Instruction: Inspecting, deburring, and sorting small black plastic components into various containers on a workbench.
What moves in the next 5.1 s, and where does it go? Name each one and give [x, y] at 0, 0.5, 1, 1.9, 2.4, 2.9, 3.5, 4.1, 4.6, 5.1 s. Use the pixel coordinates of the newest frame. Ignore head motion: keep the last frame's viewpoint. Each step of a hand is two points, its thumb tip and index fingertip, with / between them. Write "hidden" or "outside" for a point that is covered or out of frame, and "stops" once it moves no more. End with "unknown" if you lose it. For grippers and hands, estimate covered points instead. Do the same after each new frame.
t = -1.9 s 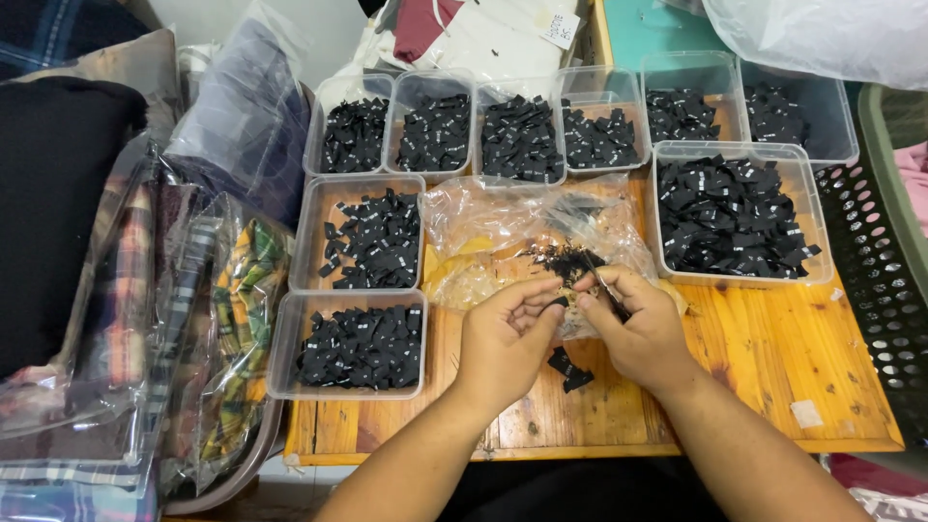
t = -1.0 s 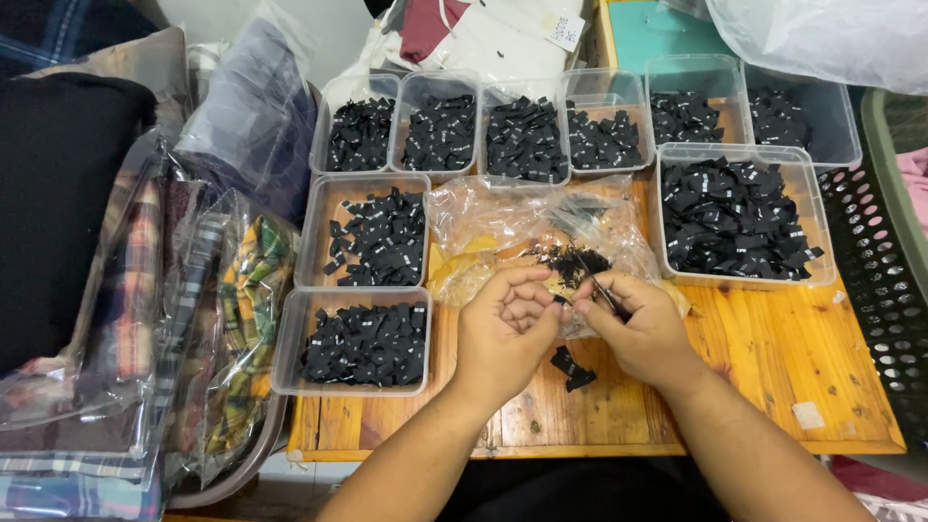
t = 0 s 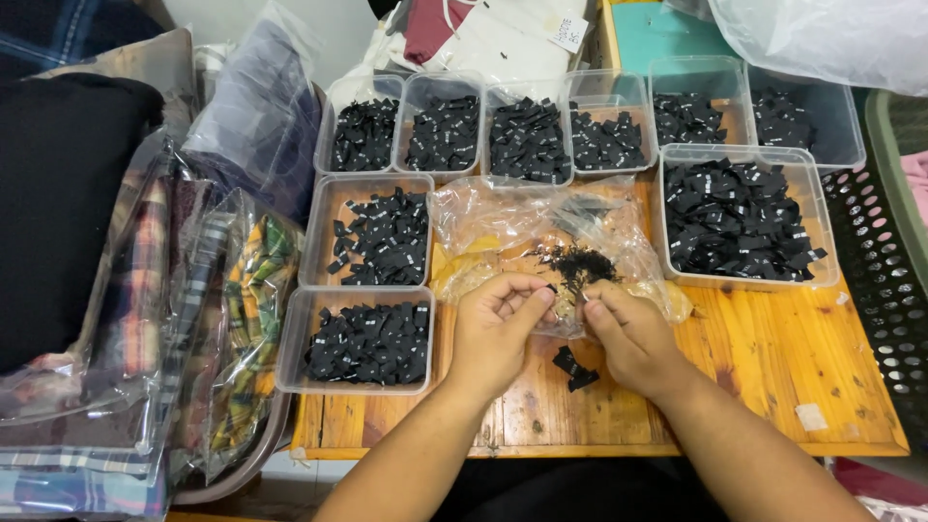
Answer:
black thread snips: [583, 294] [570, 300] [571, 302] [571, 303] [571, 304] [571, 304] [569, 303] [568, 302] [563, 296] [603, 279]
left hand: [549, 292]/[552, 284] [546, 293]/[550, 286] [554, 299]/[556, 289] [552, 298]/[554, 288] [549, 299]/[552, 288] [549, 296]/[551, 287] [548, 296]/[549, 289] [549, 296]/[553, 289] [546, 291]/[550, 287] [518, 287]/[546, 276]
right hand: [590, 301]/[572, 319] [580, 311]/[573, 326] [579, 312]/[572, 329] [577, 311]/[572, 326] [577, 313]/[573, 329] [577, 312]/[573, 328] [576, 310]/[573, 326] [575, 310]/[575, 326] [575, 299]/[571, 315] [619, 279]/[603, 309]

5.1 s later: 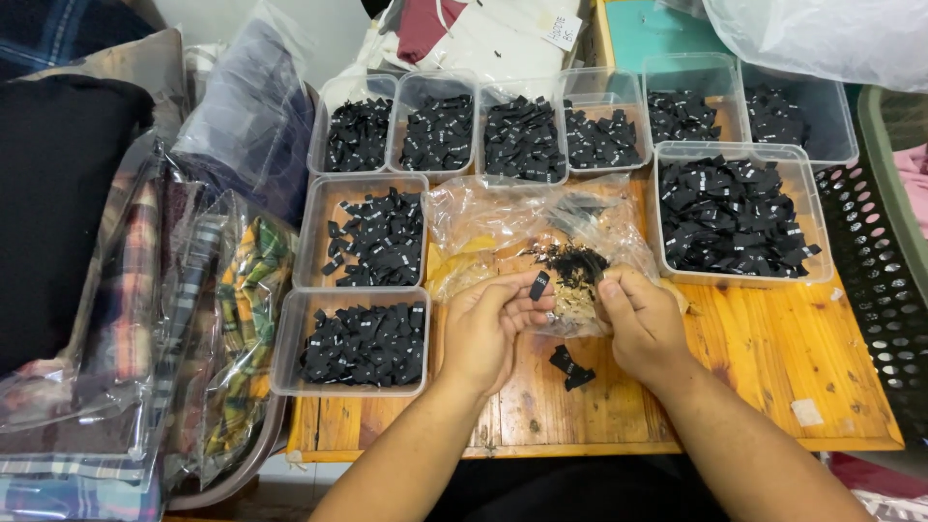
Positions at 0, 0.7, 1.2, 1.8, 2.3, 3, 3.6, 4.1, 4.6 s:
black thread snips: [599, 278] [608, 287] [605, 294] [636, 281] [630, 280] [632, 277] [589, 292] [560, 300] [555, 300]
small black tag: [539, 286] [535, 187] hidden hidden hidden hidden hidden hidden hidden
small black tag: hidden hidden hidden [564, 361] [567, 368] [563, 369] [554, 297] [532, 288] [530, 290]
left hand: [515, 287]/[542, 275] [517, 191]/[532, 171] [528, 161]/[521, 129] [556, 366]/[562, 356] [565, 375]/[566, 371] [577, 374]/[578, 365] [545, 300]/[550, 287] [526, 292]/[530, 284] [525, 292]/[529, 280]
right hand: [614, 278]/[599, 308] [606, 295]/[596, 304] [609, 299]/[595, 306] [650, 293]/[620, 308] [642, 296]/[615, 311] [643, 292]/[617, 310] [594, 301]/[580, 314] [572, 309]/[564, 326] [567, 311]/[560, 326]

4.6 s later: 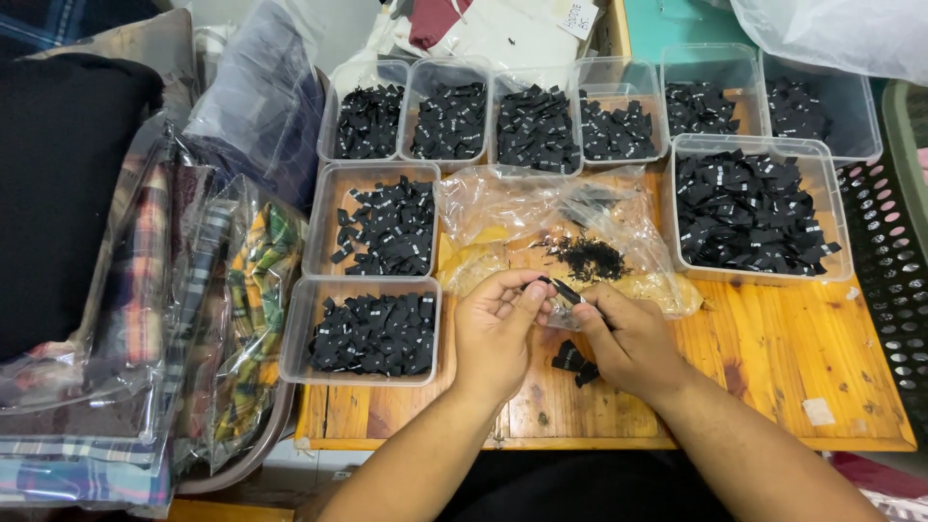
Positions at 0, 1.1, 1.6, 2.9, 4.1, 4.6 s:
black thread snips: [570, 293] [570, 295] [578, 289] [570, 294] [582, 286] [591, 280]
right hand: [581, 304]/[574, 319] [579, 305]/[574, 321] [591, 299]/[580, 319] [586, 301]/[574, 321] [596, 292]/[584, 311] [603, 288]/[586, 302]

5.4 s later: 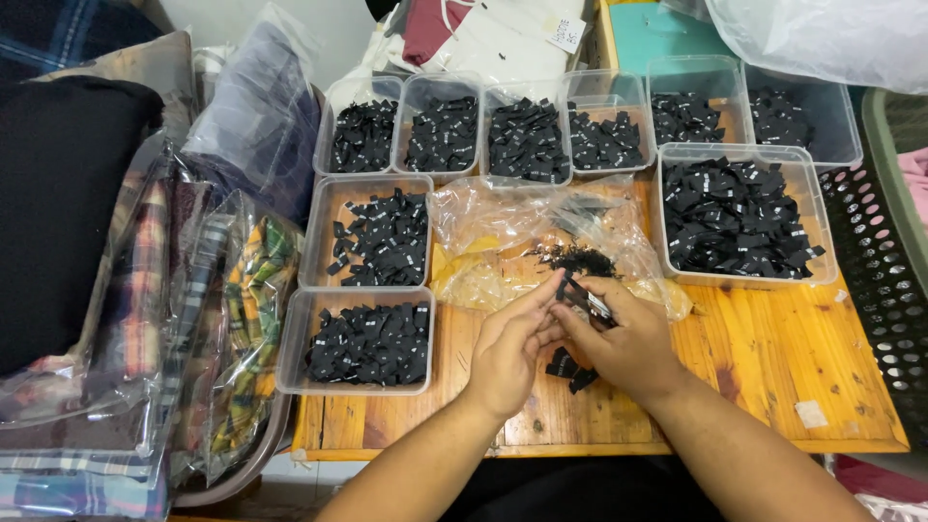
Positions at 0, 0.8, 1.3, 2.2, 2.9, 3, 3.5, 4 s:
black thread snips: [590, 304] [591, 302] [604, 295] [602, 297] [560, 298] stops
left hand: [538, 316]/[559, 274] [541, 324]/[546, 260] [554, 307]/[562, 291] [554, 301]/[558, 292] [540, 294]/[546, 289] stops
right hand: [555, 300]/[567, 285] [567, 305]/[571, 295] [571, 296]/[567, 290] [570, 296]/[563, 292] [570, 308]/[560, 316] stops

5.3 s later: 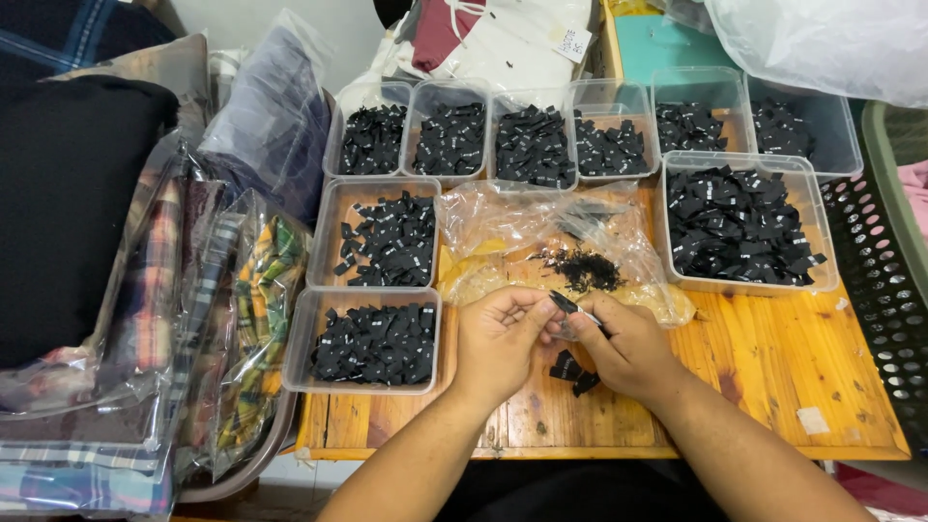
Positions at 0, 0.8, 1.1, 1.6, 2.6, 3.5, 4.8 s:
black thread snips: [568, 304] [568, 304] [567, 301] [592, 286] [649, 256] [668, 259] [608, 301]
small black tag: [552, 294] [552, 294] [554, 292] [544, 289] [567, 209] hidden hidden
small black tag: [560, 364] [560, 364] [560, 364] [560, 364] [560, 364] [560, 364] [567, 328]
left hand: [551, 302]/[555, 299] [550, 301]/[554, 299] [548, 298]/[553, 295] [524, 289]/[549, 277] [551, 198]/[567, 185] [609, 275]/[596, 274] [559, 337]/[564, 323]
right hand: [573, 310]/[569, 325] [575, 310]/[574, 327] [580, 301]/[576, 324] [610, 288]/[591, 320] [663, 271]/[634, 292] [689, 271]/[653, 293] [610, 310]/[600, 322]

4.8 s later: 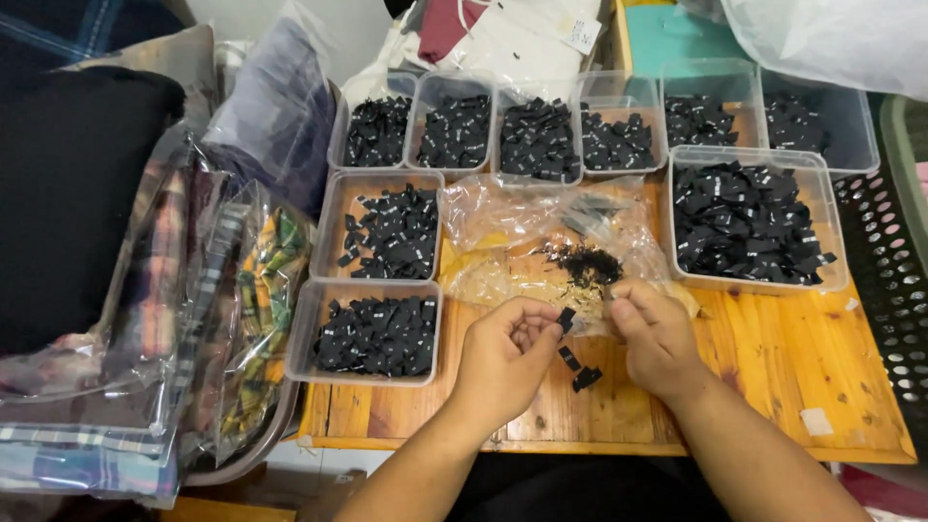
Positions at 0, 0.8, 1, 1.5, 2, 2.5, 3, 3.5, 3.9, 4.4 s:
black thread snips: [608, 293] [575, 325] [591, 310] [619, 278] [597, 284] [595, 281] [592, 283] stops
small black tag: [566, 319] [531, 291] [535, 290] [592, 254] [568, 262] [576, 265] stops
left hand: [557, 329]/[562, 314] [527, 295]/[531, 291] [529, 298]/[536, 281] [570, 261]/[582, 246] [564, 265]/[567, 250] [566, 270]/[574, 263] [569, 275]/[576, 273] stops
right hand: [610, 302]/[599, 314] [570, 337]/[560, 328] [579, 314]/[567, 312] [627, 290]/[599, 303] [608, 297]/[591, 310] [603, 292]/[593, 312] [600, 294]/[593, 315] [600, 292]/[591, 312] stops

